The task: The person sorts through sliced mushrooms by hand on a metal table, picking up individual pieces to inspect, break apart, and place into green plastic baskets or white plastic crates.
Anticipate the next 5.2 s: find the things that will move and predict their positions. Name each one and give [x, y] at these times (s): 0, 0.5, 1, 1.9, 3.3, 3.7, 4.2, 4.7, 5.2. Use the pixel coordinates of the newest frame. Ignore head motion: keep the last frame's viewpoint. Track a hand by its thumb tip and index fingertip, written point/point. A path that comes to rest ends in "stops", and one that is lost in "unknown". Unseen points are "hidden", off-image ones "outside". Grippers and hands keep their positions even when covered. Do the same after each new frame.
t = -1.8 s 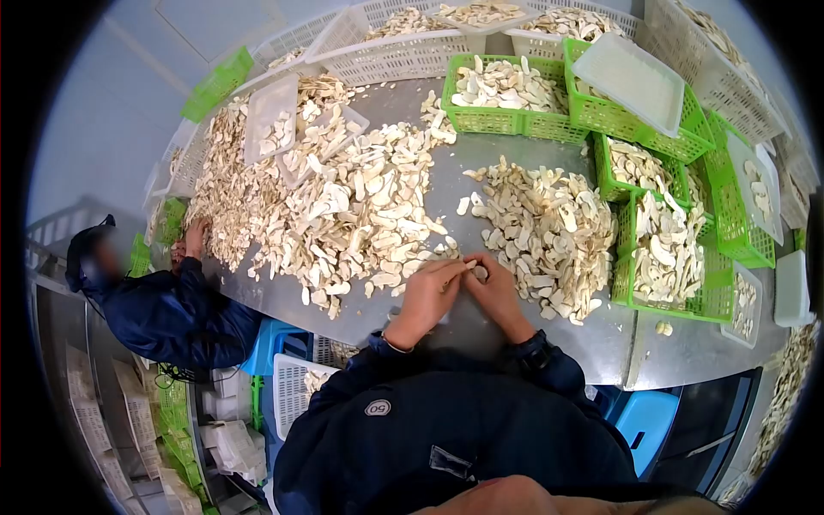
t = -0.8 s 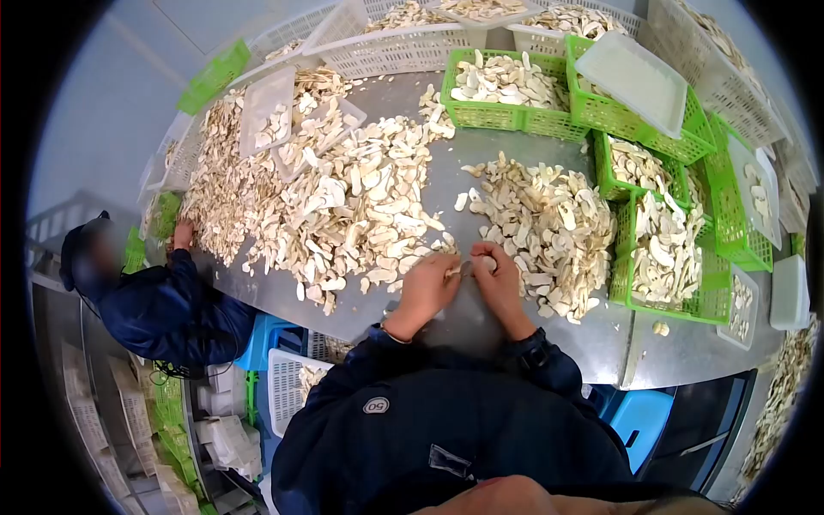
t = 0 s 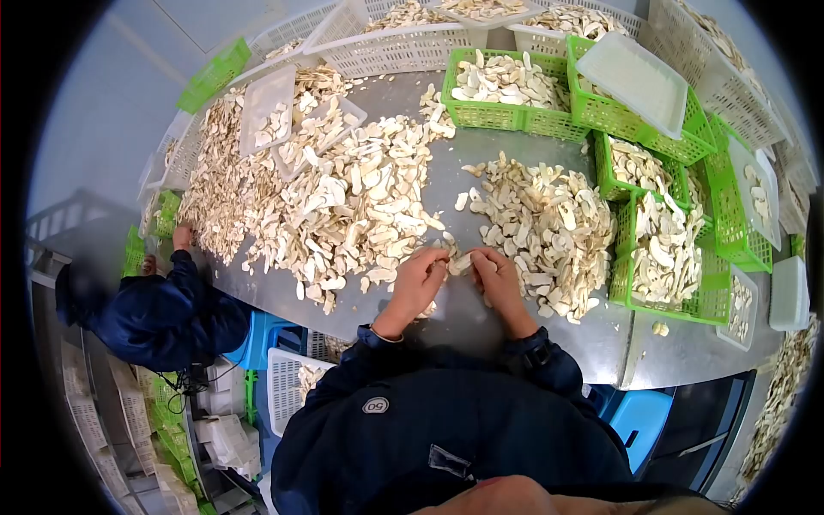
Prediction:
handful of mushroom slices: [489, 267] [555, 250] [541, 265] [496, 260] [485, 268] [496, 267] [616, 231] [494, 277] [477, 277]
pale mushroom slice: [460, 263] [543, 223] hidden hidden hidden hidden hidden hidden hidden
white mushroom slice: hidden hidden hidden [459, 252] [456, 253] [474, 250] [634, 214] hidden hidden
left hand: [442, 264]/[446, 255] [410, 261]/[410, 256] [431, 257]/[434, 245] [455, 263]/[457, 241] [454, 264]/[456, 241] [448, 263]/[445, 237] [432, 263]/[431, 244] [402, 258]/[407, 245] [419, 270]/[419, 257]
right hand: [475, 255]/[465, 258] [559, 228]/[552, 229] [555, 230]/[546, 222] [483, 258]/[479, 252] [468, 268]/[468, 260] [479, 263]/[477, 269] [652, 186]/[644, 181] [491, 244]/[484, 242] [461, 269]/[455, 268]

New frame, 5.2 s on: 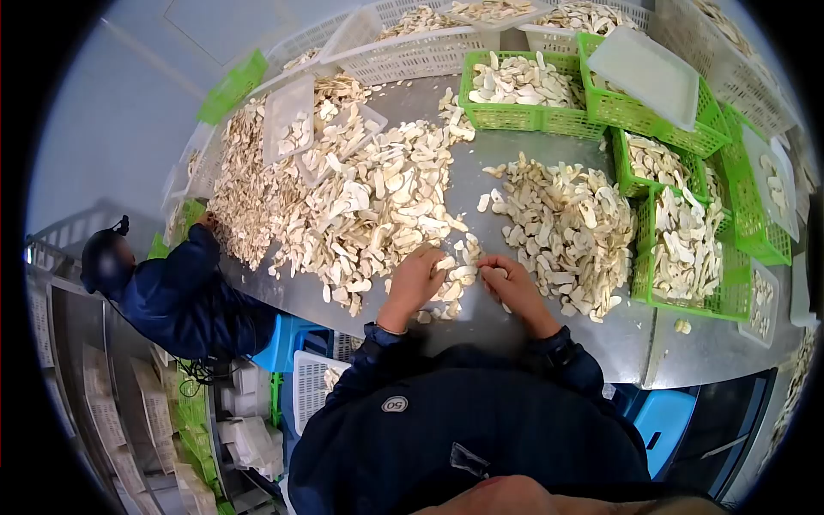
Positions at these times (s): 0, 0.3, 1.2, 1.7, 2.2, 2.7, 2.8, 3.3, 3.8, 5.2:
handful of mushroom slices: [500, 277] [504, 274] [512, 266] [505, 271] [503, 271] [507, 275] [508, 276] [512, 280] hidden [520, 266]
small mushroom slice: [445, 264] [467, 270] hidden hidden hidden hidden hidden hidden hidden hidden
thin mushroom slice: hidden hidden hidden [453, 278] [467, 269] [490, 265] hidden hidden hidden hidden
thin mushroom slice: hidden hidden hidden hidden hidden hidden hidden [466, 270] [459, 290] hidden
left hand: [442, 271]/[443, 259] [467, 277]/[468, 258] [468, 164]/[464, 140] [442, 289]/[449, 275] [462, 275]/[462, 263] [466, 280]/[466, 267] [465, 295]/[468, 279] [460, 281]/[464, 262] [449, 298]/[453, 279] [450, 301]/[442, 273]
right hand: [484, 269]/[478, 268] [489, 265]/[483, 264] [499, 260]/[494, 258] [494, 262]/[487, 260] [488, 267]/[486, 261] [506, 264]/[504, 254] [560, 241]/[555, 232] [498, 269]/[491, 266] [471, 296]/[474, 283] [509, 262]/[514, 235]

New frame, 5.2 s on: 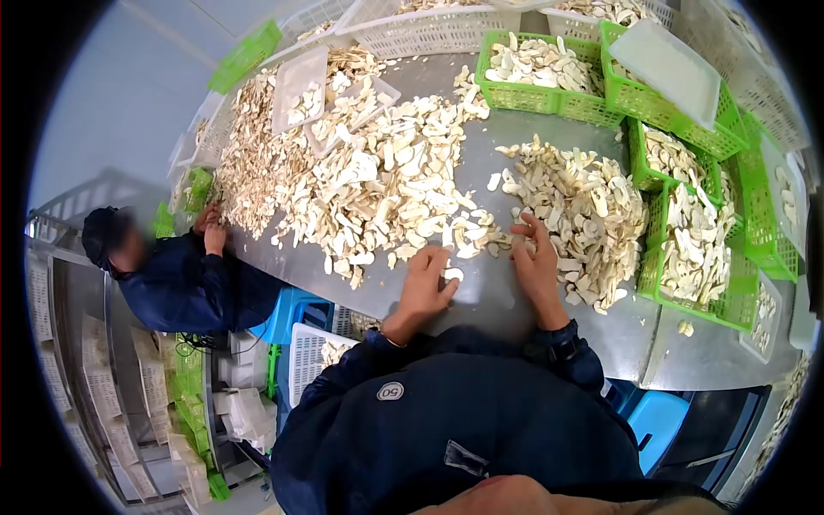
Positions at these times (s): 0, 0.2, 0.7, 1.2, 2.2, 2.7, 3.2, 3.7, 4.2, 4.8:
handful of mushroom slices: [528, 248] [522, 250] [506, 293] [523, 264] [532, 255] [523, 262] [521, 267] [530, 258] stops
broad-capped mushroom slice: hidden hidden hidden hidden hidden [483, 211] [503, 239] hidden hidden hidden
left hand: [453, 279]/[447, 249] [462, 268]/[453, 234] [486, 205]/[490, 179] [477, 226]/[477, 213] [506, 222]/[499, 201] [481, 225]/[479, 208] [489, 246]/[491, 245] [496, 254]/[500, 234] [479, 253]/[481, 232] [485, 254]/[484, 239]
right hand: [517, 243]/[524, 217] [514, 243]/[516, 223] [483, 290]/[470, 279] [520, 237]/[519, 220] [533, 229]/[529, 215] [518, 237]/[514, 230] [508, 240]/[506, 236] [527, 229]/[522, 220] [523, 231]/[518, 222] [529, 231]/[523, 217]

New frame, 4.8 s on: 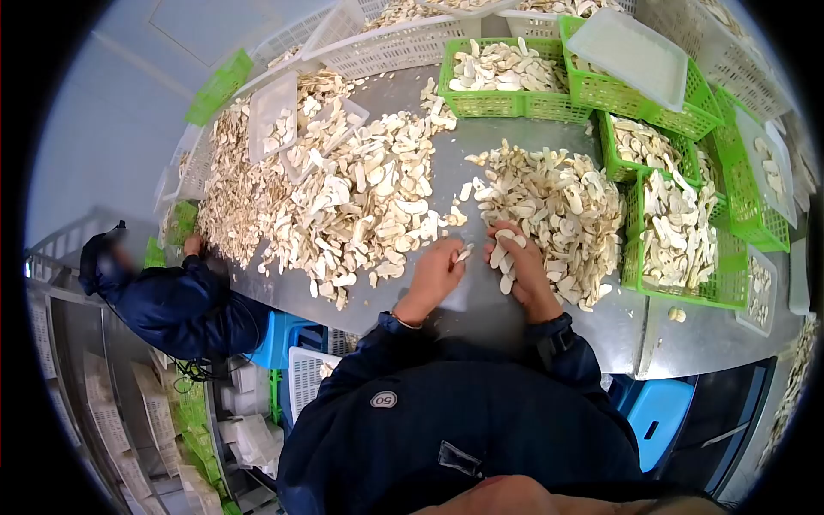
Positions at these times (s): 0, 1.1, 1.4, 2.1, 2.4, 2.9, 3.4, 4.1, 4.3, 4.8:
handful of mushroom slices: [503, 261] [499, 268] [498, 268] [491, 280] [603, 238] [509, 257] [497, 267] [496, 267] [494, 268] [490, 275]
long white mushroom slice: hidden [421, 207] [438, 207] [472, 237] [616, 219] hidden hidden hidden hidden hidden
left hand: [462, 264]/[460, 250] [412, 215]/[416, 194] [432, 218]/[431, 214] [453, 243]/[455, 231] [393, 235]/[389, 214] [423, 255]/[426, 241] [440, 249]/[439, 243] [455, 249]/[460, 235] [458, 249]/[459, 236] [460, 251]/[463, 245]
right hand: [502, 238]/[497, 224] [490, 244]/[484, 233] [489, 244]/[483, 233] [480, 255]/[472, 256] [637, 192]/[627, 178] [509, 229]/[501, 223] [486, 245]/[481, 240] [481, 249]/[476, 243] [478, 250]/[474, 245] [472, 256]/[471, 257]

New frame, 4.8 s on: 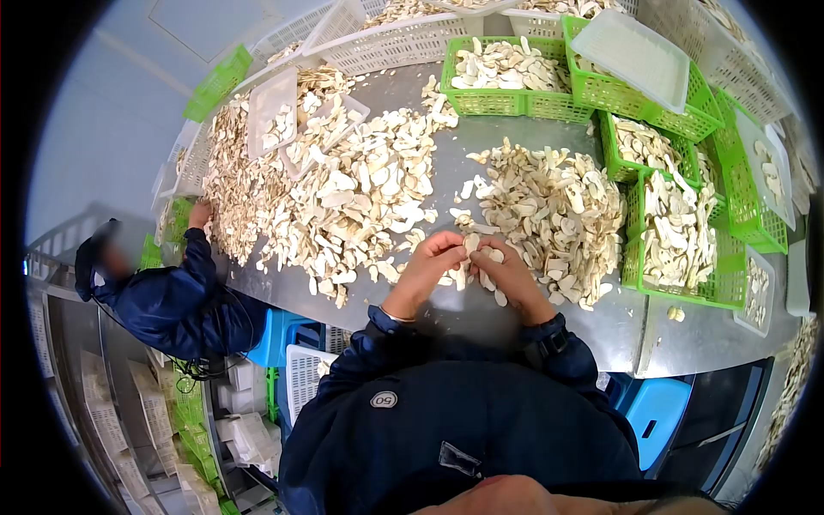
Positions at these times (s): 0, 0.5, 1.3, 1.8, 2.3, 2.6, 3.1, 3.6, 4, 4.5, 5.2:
long cream mushroom slice: [471, 245] [467, 250] [469, 249] [471, 244] [467, 248] [469, 245] [470, 244] [470, 245] [469, 243] [583, 200] hidden
left hand: [462, 249]/[466, 243] [458, 250]/[456, 247] [462, 254]/[464, 246] [463, 257]/[463, 251] [465, 261]/[462, 255] [455, 250]/[457, 247] [463, 257]/[468, 255] [458, 254]/[464, 256] [463, 256]/[469, 263] [423, 229]/[425, 252] [458, 268]/[456, 253]
right hand: [474, 254]/[474, 255] [473, 257]/[471, 261] [472, 257]/[469, 261] [478, 250]/[474, 253] [472, 257]/[472, 259] [472, 256]/[473, 255] [472, 256]/[474, 255] [472, 257]/[474, 257] [473, 256]/[475, 256] [575, 217]/[572, 210] [478, 248]/[475, 241]

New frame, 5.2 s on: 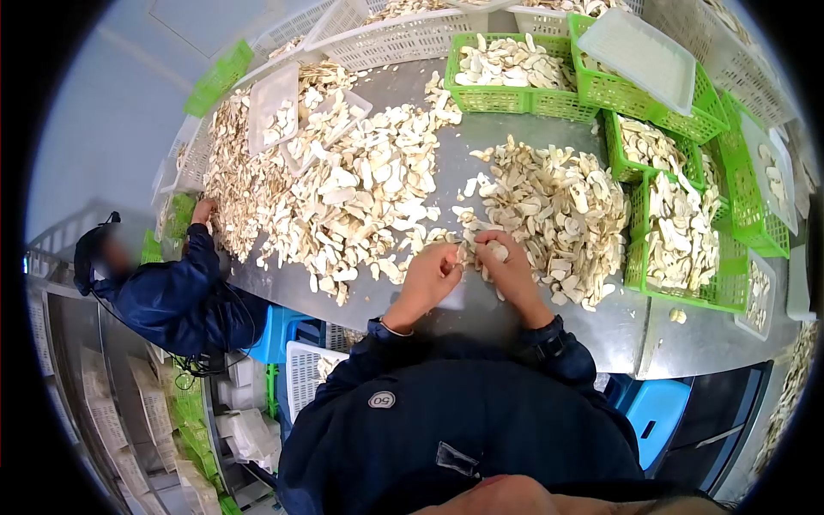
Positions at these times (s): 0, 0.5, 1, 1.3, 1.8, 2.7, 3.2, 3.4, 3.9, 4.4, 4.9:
handful of mushroom slices: [496, 259] [482, 280] [483, 271] [480, 268] [479, 268] [483, 264] [484, 262] stops
left hand: [461, 267]/[458, 252] [444, 253]/[449, 242] [448, 249]/[453, 237] [452, 248]/[458, 245] [450, 252]/[453, 250] [448, 258]/[456, 246] [458, 251]/[458, 253] stops
right hand: [481, 247]/[478, 240] [465, 263]/[460, 264] [465, 263]/[465, 265] [465, 265]/[468, 259] [464, 266]/[466, 259] [467, 261]/[469, 255] stops

